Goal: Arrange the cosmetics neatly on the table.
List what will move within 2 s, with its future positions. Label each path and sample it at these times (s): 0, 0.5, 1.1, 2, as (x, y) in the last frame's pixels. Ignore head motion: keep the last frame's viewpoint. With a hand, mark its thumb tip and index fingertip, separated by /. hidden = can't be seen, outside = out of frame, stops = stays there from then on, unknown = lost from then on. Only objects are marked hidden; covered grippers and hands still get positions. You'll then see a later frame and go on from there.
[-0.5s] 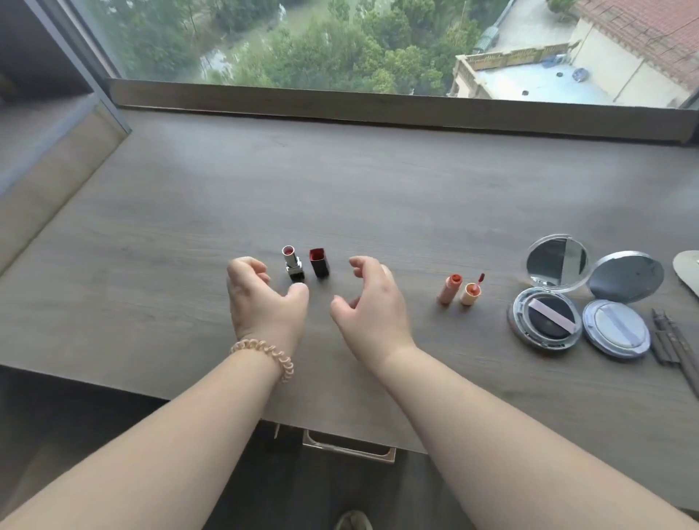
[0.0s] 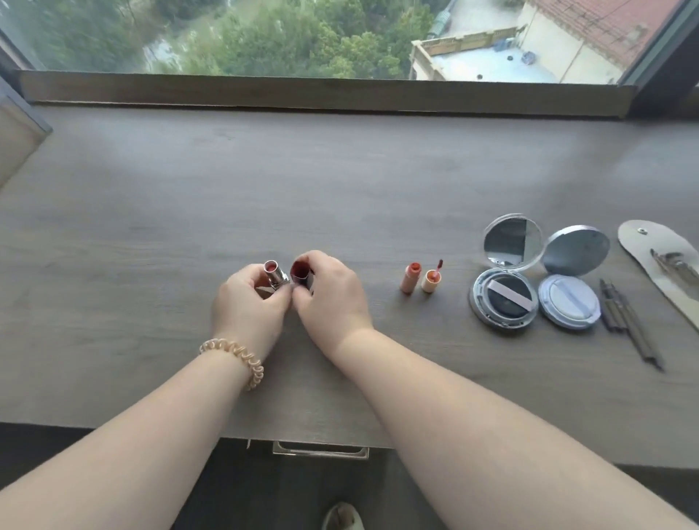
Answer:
open silver lipstick tube: (275, 274) (452, 306) (450, 302) (436, 303)
black lipstick cap with red interior: (301, 273) (499, 304) (485, 299) (472, 301)
left hand: (292, 284)/(286, 288) (470, 315)/(464, 312) (462, 306)/(460, 309) (447, 312)/(439, 307)
right hand: (299, 283)/(293, 272) (479, 311)/(485, 298) (475, 300)/(473, 287) (464, 306)/(463, 290)

